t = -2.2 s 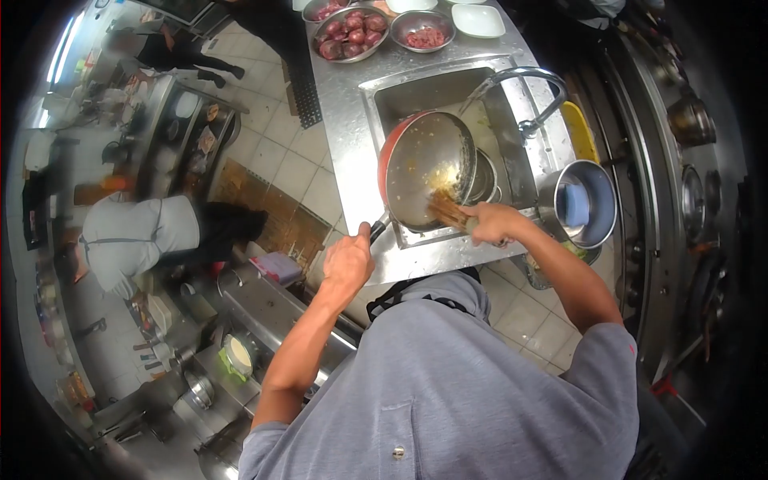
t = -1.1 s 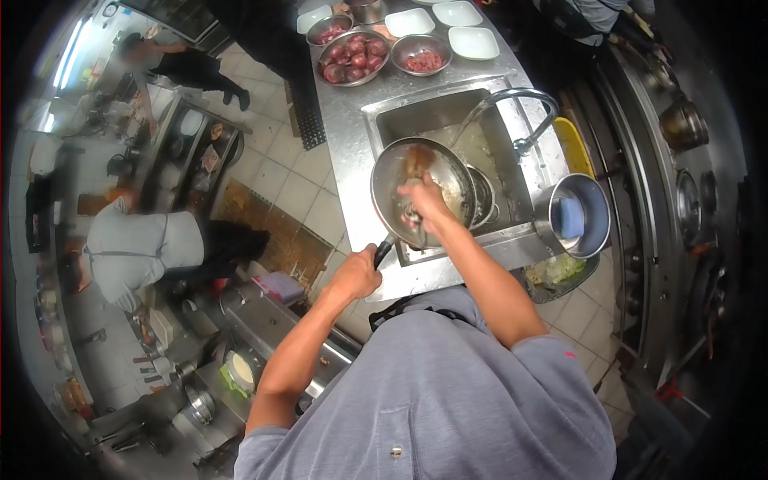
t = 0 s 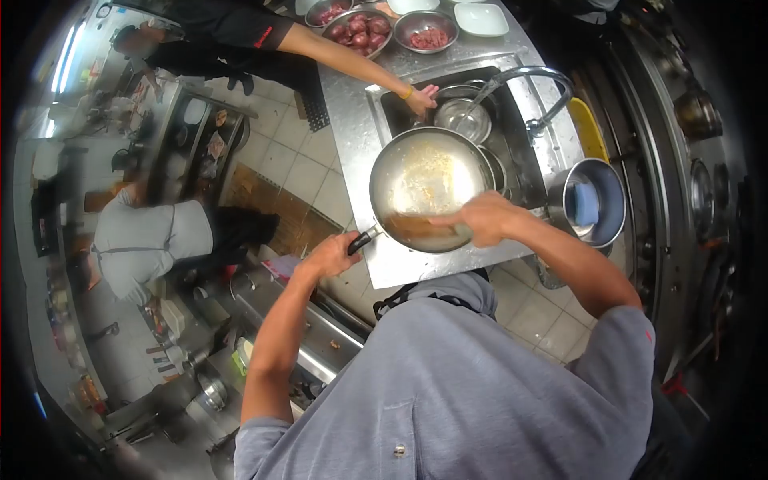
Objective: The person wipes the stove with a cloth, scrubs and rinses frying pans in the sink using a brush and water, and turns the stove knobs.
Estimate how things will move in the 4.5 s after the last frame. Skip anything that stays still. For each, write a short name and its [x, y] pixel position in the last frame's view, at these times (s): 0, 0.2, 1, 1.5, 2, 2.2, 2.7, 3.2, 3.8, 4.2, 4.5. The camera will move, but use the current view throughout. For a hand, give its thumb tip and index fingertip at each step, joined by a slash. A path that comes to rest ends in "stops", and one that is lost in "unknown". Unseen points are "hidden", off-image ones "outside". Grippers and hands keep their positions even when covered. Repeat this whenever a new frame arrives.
orange frying pan with steel interior and black handle: [431, 190] [428, 176] [425, 171] [420, 170] [436, 167] [437, 159] [429, 164] [431, 169] stops
bamboo scrubbing brush: [427, 226] [415, 218] [446, 214] [426, 220] [431, 166] [441, 200] [436, 184] [447, 183] [440, 216] [449, 196] [437, 212]
left hand: [361, 257]/[359, 244] [365, 254]/[359, 242] [345, 236]/[347, 224] [347, 241]/[346, 227] [386, 244]/[380, 230] [380, 235]/[378, 219] [377, 243]/[378, 228] [377, 240]/[379, 228] [376, 248]/[375, 234] stops
right hand: [475, 236]/[432, 212] [465, 233]/[424, 213] [482, 230]/[441, 217] [467, 237]/[426, 216] [454, 205]/[440, 168] [464, 210]/[446, 178] [446, 222]/[444, 190] [454, 215]/[446, 181] [459, 211]/[457, 218] [459, 208]/[454, 217] [457, 214]/[453, 223]

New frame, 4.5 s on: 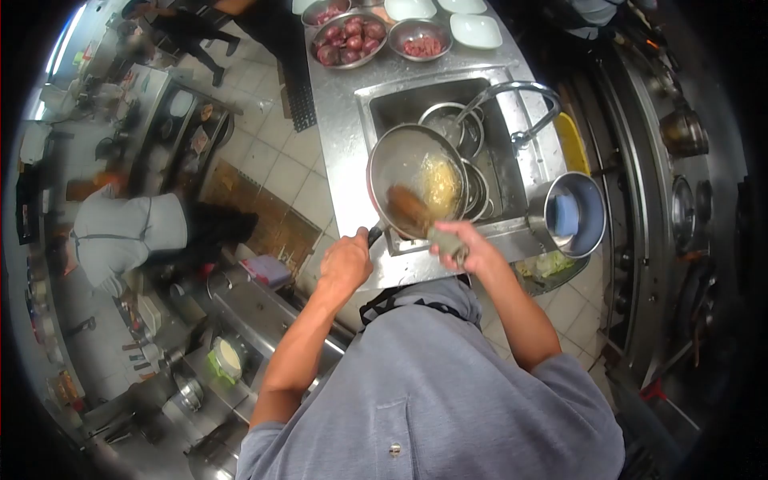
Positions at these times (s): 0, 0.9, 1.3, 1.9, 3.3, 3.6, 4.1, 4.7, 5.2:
orange frying pan with steel interior and black handle: [418, 181] [417, 183] [411, 176] [449, 166] [419, 153] [414, 167] [420, 185] [415, 180] [436, 170]
bamboo scrubbing brush: [420, 218] [427, 180] [407, 158] [449, 153] [422, 211] [436, 160] [402, 198] [393, 185] [477, 167]
left hand: [358, 254]/[359, 241] [365, 257]/[366, 246] [361, 257]/[359, 243] [403, 249]/[398, 239] [347, 227]/[348, 210] [361, 248]/[359, 229] [362, 258]/[355, 248] [360, 254]/[352, 245] [383, 245]/[382, 233]
right hand: [440, 221]/[436, 230] [409, 203]/[416, 186] [392, 191]/[400, 165] [469, 182]/[471, 165] [431, 231]/[429, 209] [441, 196]/[448, 168] [449, 235]/[412, 204] [431, 227]/[400, 190] [494, 188]/[474, 158]

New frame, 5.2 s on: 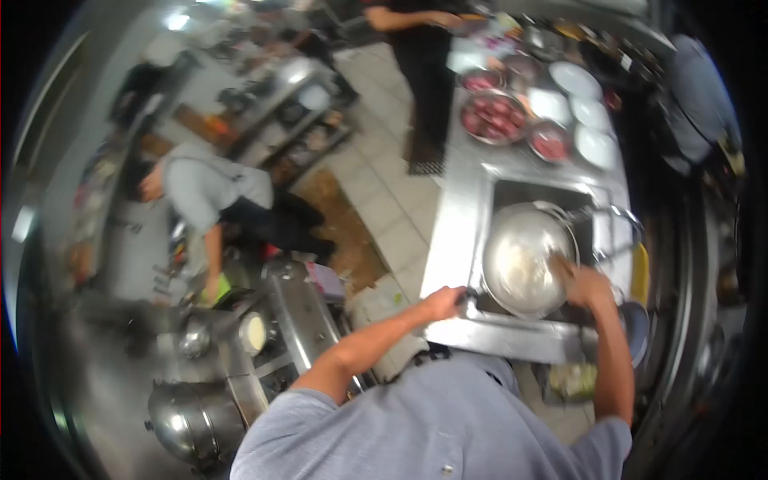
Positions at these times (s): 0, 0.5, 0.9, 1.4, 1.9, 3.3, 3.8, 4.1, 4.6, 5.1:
orange frying pan with steel interior and black handle: [529, 260] [539, 231] [527, 228] [505, 261] [499, 269] [496, 269] [506, 266] [508, 265] [505, 266] [499, 268]
bamboo scrubbing brush: [563, 270] [549, 278] [525, 252] [521, 271] [498, 278] [492, 298] [495, 273] [493, 288] [520, 272] [494, 278]
left hand: [461, 305]/[464, 295] [468, 283]/[469, 270] [455, 279]/[460, 268] [442, 295]/[446, 285] [448, 310]/[449, 304] [448, 313]/[448, 309] [437, 320]/[442, 305] [438, 321]/[442, 307] [438, 324]/[441, 315] [439, 326]/[445, 316]
right hand: [570, 291]/[563, 261] [569, 299]/[560, 279] [520, 294]/[535, 257] [520, 301]/[529, 270] [509, 317]/[514, 290] [510, 318]/[512, 296] [508, 310]/[508, 292] [511, 320]/[505, 296] [517, 310]/[517, 278] [505, 317]/[502, 280]

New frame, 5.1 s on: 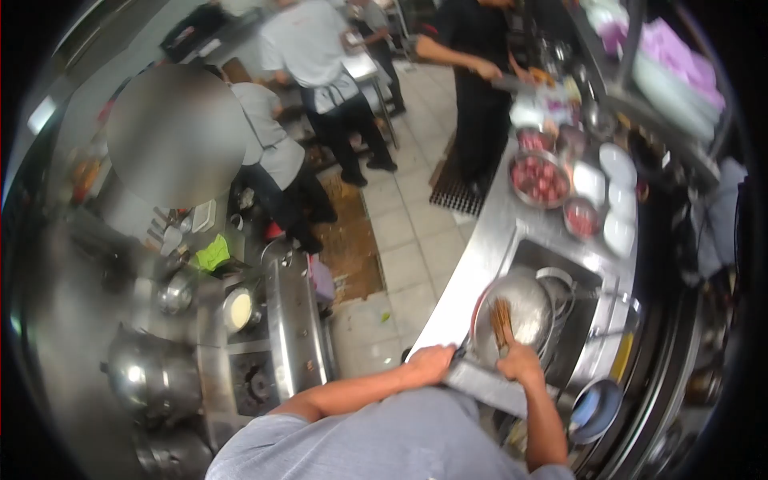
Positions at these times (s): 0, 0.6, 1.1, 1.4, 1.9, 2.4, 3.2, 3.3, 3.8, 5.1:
orange frying pan with steel interior and black handle: [511, 322] [517, 323] [512, 329] [512, 329] [509, 328] [538, 301] [566, 294] [561, 292] [549, 314] [517, 321]
bamboo scrubbing brush: [503, 329] [512, 329] [494, 335] [523, 371] [489, 364] [553, 319] [551, 379] [558, 381] [570, 379] [528, 331]
left hand: [442, 360]/[448, 352] [444, 364]/[447, 351] [432, 360]/[436, 350] [433, 360]/[434, 350] [437, 371]/[437, 362] [469, 335]/[469, 326] [507, 285]/[510, 281] [501, 286]/[505, 281] [481, 324]/[485, 318] [444, 360]/[443, 354]
right hand: [504, 367]/[509, 333] [500, 364]/[512, 329] [513, 375]/[504, 336] [539, 395]/[520, 363] [515, 396]/[497, 364] [543, 355]/[559, 325] [535, 410]/[561, 384] [540, 413]/[568, 385] [548, 410]/[577, 385] [510, 368]/[520, 343]

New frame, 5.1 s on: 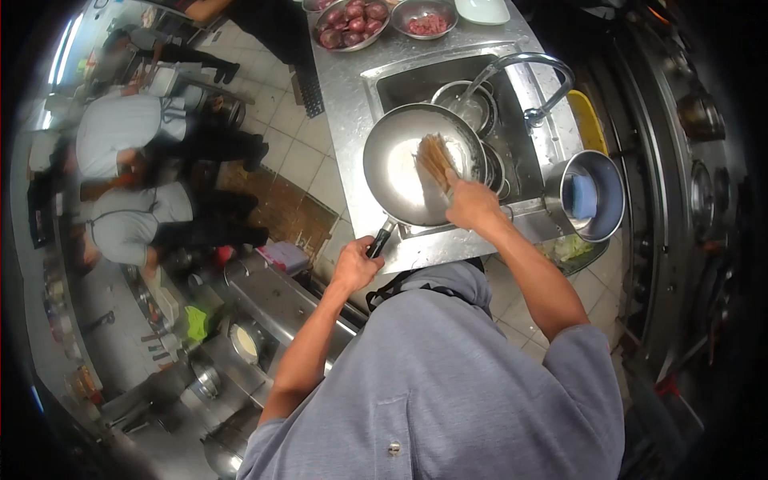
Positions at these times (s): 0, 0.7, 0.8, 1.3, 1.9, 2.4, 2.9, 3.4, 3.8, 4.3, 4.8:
orange frying pan with steel interior and black handle: [424, 164] [424, 169] [425, 168] [427, 162] [430, 151] [430, 155] [432, 158] [443, 159] [440, 157] [435, 160] [432, 160]
bamboo scrubbing brush: [440, 167] [468, 201] [447, 216] [402, 174] [456, 186] [469, 177] [432, 200] [420, 188] [425, 189] [419, 191] [435, 176]
left hand: [381, 258]/[377, 252] [379, 264]/[375, 253] [380, 264]/[377, 255] [383, 251]/[378, 243] [378, 236]/[373, 233] [374, 240]/[368, 231] [375, 243]/[370, 231] [397, 243]/[388, 241] [415, 251]/[406, 246] [410, 259]/[402, 252] [414, 258]/[405, 251]
right hand: [451, 218]/[445, 183] [497, 230]/[462, 205] [478, 230]/[442, 207] [441, 218]/[425, 183] [478, 206]/[459, 170] [488, 213]/[482, 205] [483, 231]/[455, 214] [458, 223]/[442, 195] [455, 213]/[440, 183] [438, 213]/[437, 178] [458, 201]/[443, 178]

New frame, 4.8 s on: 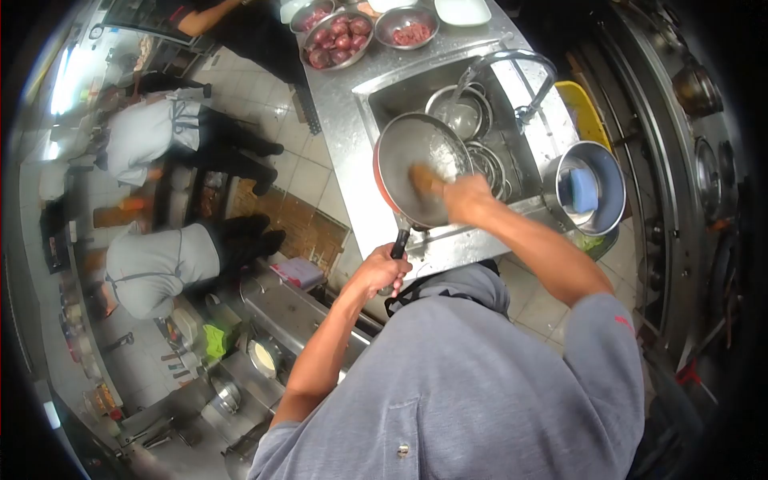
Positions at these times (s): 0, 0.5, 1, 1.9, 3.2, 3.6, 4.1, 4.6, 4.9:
orange frying pan with steel interior and black handle: [422, 170] [418, 170] [432, 164] [429, 118] [302, 274] [357, 315] [379, 307] [366, 320] [343, 341]
bamboo scrubbing brush: [431, 185] [416, 186] [466, 177] [477, 192] [502, 290] [512, 288] hidden hidden hidden
left hand: [412, 268]/[404, 260] [412, 269]/[404, 263] [420, 261]/[411, 254] [391, 215]/[389, 200] [355, 339]/[353, 339] [393, 365]/[392, 365] [412, 354]/[410, 355] [404, 370]/[402, 370] [393, 391]/[390, 391]
right hand: [455, 207]/[438, 186] [445, 211]/[449, 204] [475, 207]/[468, 182] [497, 239]/[488, 193] [525, 329]/[530, 292] [520, 294]/[518, 293] [494, 221]/[487, 223] [493, 227]/[485, 228] [495, 267]/[489, 262]

